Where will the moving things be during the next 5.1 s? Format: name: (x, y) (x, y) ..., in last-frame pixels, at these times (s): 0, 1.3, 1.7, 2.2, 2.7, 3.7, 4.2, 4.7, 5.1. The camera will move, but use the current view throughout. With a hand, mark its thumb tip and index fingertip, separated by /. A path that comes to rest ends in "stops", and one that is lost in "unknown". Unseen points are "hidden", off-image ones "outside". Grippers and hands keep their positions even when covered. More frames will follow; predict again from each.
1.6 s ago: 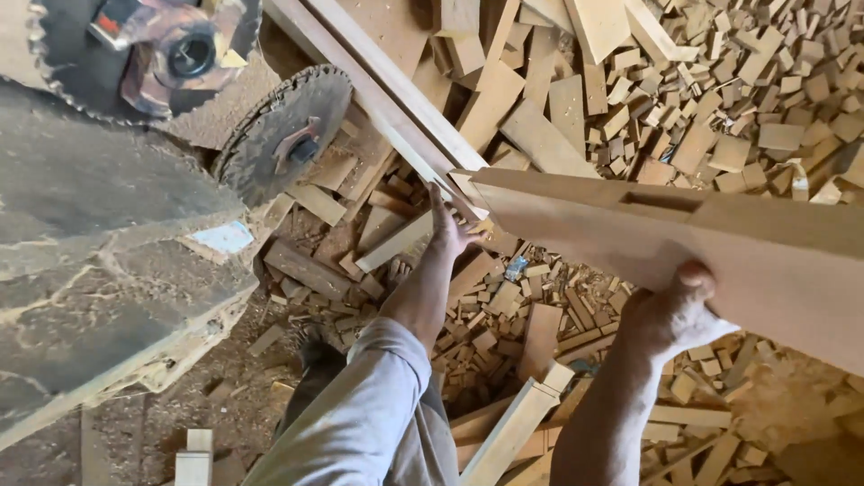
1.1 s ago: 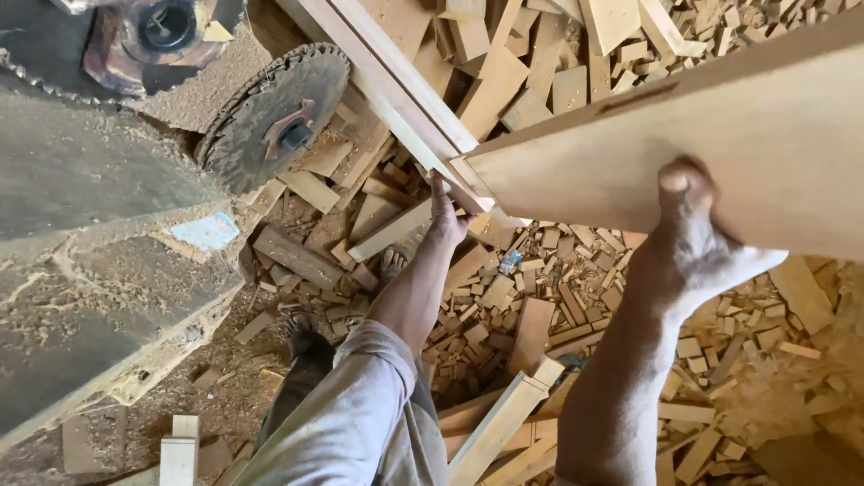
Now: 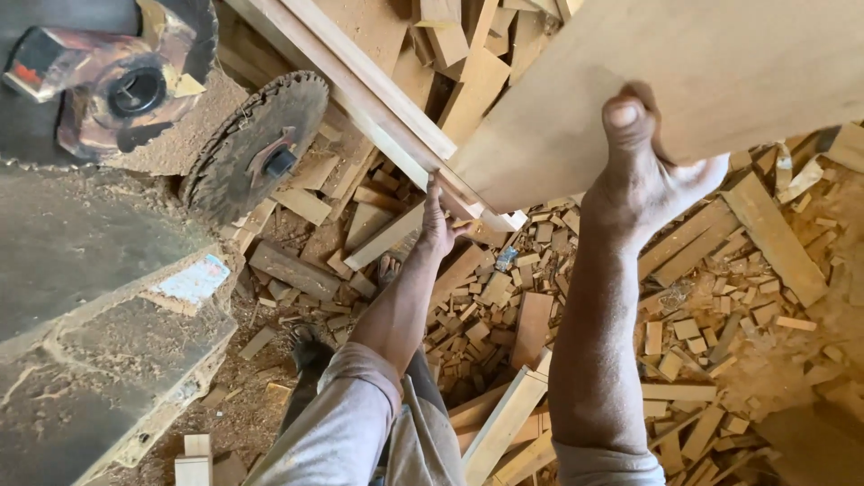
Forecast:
wide pinkish wooden board with tenon ends: (661, 88) (749, 266) (728, 227) (745, 158) (738, 195) (800, 123) (801, 190) (752, 282) (731, 322)
left hand: (432, 178)/(444, 185) (439, 206)/(461, 217) (440, 205)/(466, 213) (444, 204)/(479, 208) (443, 200)/(477, 199) (459, 179)/(496, 179) (455, 181)/(492, 177) (452, 178)/(491, 176) (444, 193)/(482, 196)
right hand: (619, 95)/(677, 87) outside (794, 262)/(819, 271) (717, 178)/(829, 173) (745, 212)/(799, 222) (811, 163)/outside outside unknown

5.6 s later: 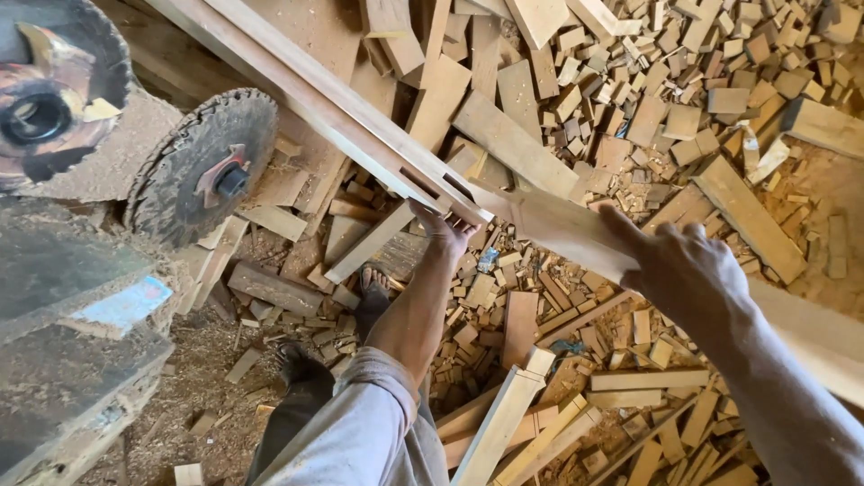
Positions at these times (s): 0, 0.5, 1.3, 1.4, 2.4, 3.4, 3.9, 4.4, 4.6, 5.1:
wide pinkish wooden board with tenon ends: (689, 281) (694, 214) (693, 155) (681, 142) (752, 158) outside outside outside outside outside
left hand: (400, 200)/(436, 204) (402, 197)/(434, 201) (408, 203)/(441, 204) (408, 201)/(440, 200) (417, 193)/(453, 198) unknown
right hand: (627, 278)/(603, 210) (552, 175)/(580, 193) (537, 156)/(543, 154) (522, 147)/(524, 142) (604, 168)/(617, 161) outside outside outside outside outside

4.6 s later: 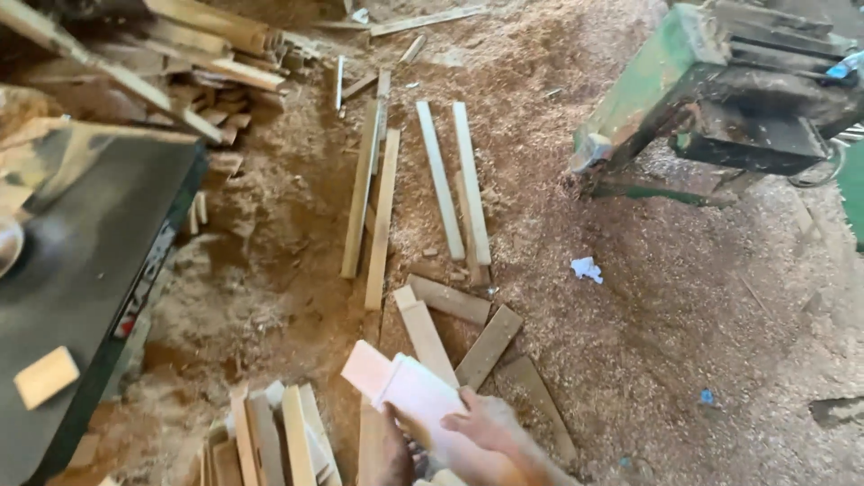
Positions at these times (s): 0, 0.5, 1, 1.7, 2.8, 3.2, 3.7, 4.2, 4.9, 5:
wide pinkish wooden board with tenon ends: (452, 429) (424, 375) (368, 276) (216, 156) (125, 111) (121, 125) (113, 131) (108, 134) (104, 141) (101, 142)
left hand: (386, 409)/(410, 411) (349, 339)/(399, 336) (289, 297)/(298, 313) (165, 187)/(175, 206) (101, 134)/(126, 140) (98, 152)/(127, 160) (93, 158)/(120, 163) (93, 162)/(112, 167) (86, 169)/(107, 175) (84, 169)/(105, 175)
right hand: (443, 422)/(462, 407) (480, 401)/(441, 383) (405, 317)/(405, 277) (241, 173)/(226, 143) (184, 99)/(141, 89) (178, 107)/(132, 99) (169, 109)/(124, 101) (165, 111)/(120, 102) (161, 118)/(118, 108) (159, 119)/(116, 109)

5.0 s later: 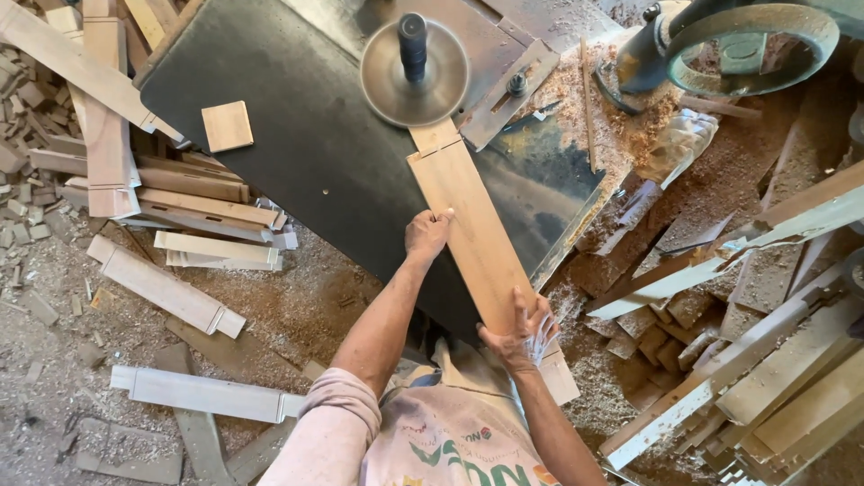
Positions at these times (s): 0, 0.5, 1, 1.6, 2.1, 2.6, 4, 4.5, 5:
wide pinkish wooden board with tenon ends: (481, 246) (485, 259) (476, 242) (470, 235) (466, 230) (462, 247) (478, 323) (526, 317) (503, 285)
left hand: (448, 212)/(442, 228) (453, 225)/(447, 242) (444, 209)/(437, 225) (434, 204)/(432, 216) (438, 195)/(431, 211) (426, 212)/(419, 231) (515, 298)/(532, 313) (466, 295)/(464, 310) (465, 243)/(452, 256)
right hand: (481, 331)/(518, 287) (487, 345)/(521, 300) (478, 328)/(514, 285) (469, 319)/(507, 278) (466, 316)/(503, 275) (472, 331)/(500, 283) (521, 451)/(540, 365) (530, 414)/(564, 361) (508, 377)/(538, 329)

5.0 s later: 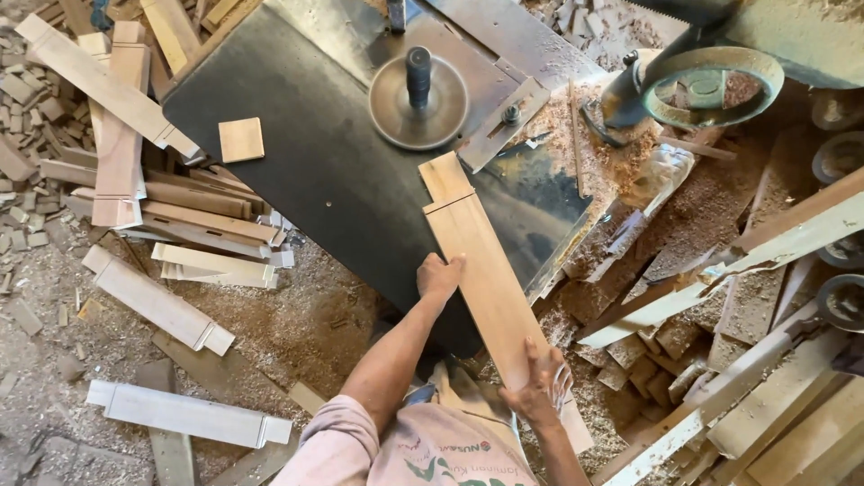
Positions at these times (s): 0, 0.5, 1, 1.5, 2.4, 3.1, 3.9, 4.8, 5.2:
wide pinkish wooden board with tenon ends: (494, 297) (483, 284) (474, 274) (470, 271) (467, 268) (462, 257) (457, 263) (352, 352) (285, 357)
left hand: (459, 254)/(446, 268) (451, 241)/(437, 254) (444, 232)/(431, 243) (441, 227)/(427, 237) (441, 222)/(426, 233) (435, 211)/(420, 222) (423, 222)/(410, 233) (262, 394)/(285, 396) (276, 410)/(270, 399)
right hand: (497, 389)/(527, 340) (485, 372)/(518, 328) (476, 362)/(509, 315) (472, 357)/(505, 311) (468, 354)/(502, 308) (461, 342)/(493, 297) (465, 352)/(491, 301) (325, 395)/(350, 358) (238, 404)/(269, 370)

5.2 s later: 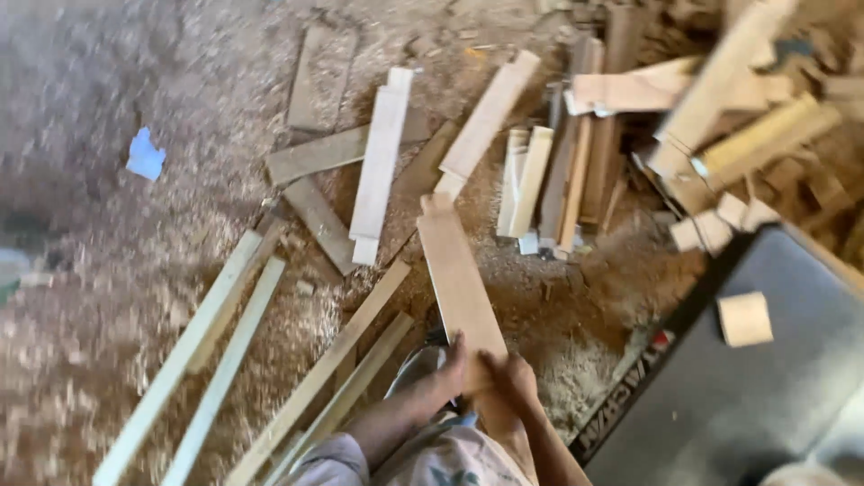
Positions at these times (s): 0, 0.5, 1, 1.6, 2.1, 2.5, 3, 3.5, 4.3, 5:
wide pinkish wooden board with tenon ends: (466, 304) (417, 236) (387, 180) (439, 166) (463, 134) (457, 141) stops
wide tan wooden board with tenon ends: (487, 126) (487, 126) (487, 126) (502, 134) (517, 118) (486, 188) (528, 330) outside outside outside
left hand: (453, 359)/(458, 344) (408, 249)/(402, 264) (388, 186)/(381, 201) (424, 167)/(415, 176) (463, 131)/(452, 142) (456, 124)/(468, 146) (491, 277)/(514, 278) outside outside outside
right hand: (481, 354)/(503, 364) (457, 267)/(462, 285) (461, 173)/(461, 184) (490, 164)/(493, 168) (525, 147)/(517, 165) (535, 232)/(552, 233) (550, 428)/(602, 399) outside outside outside

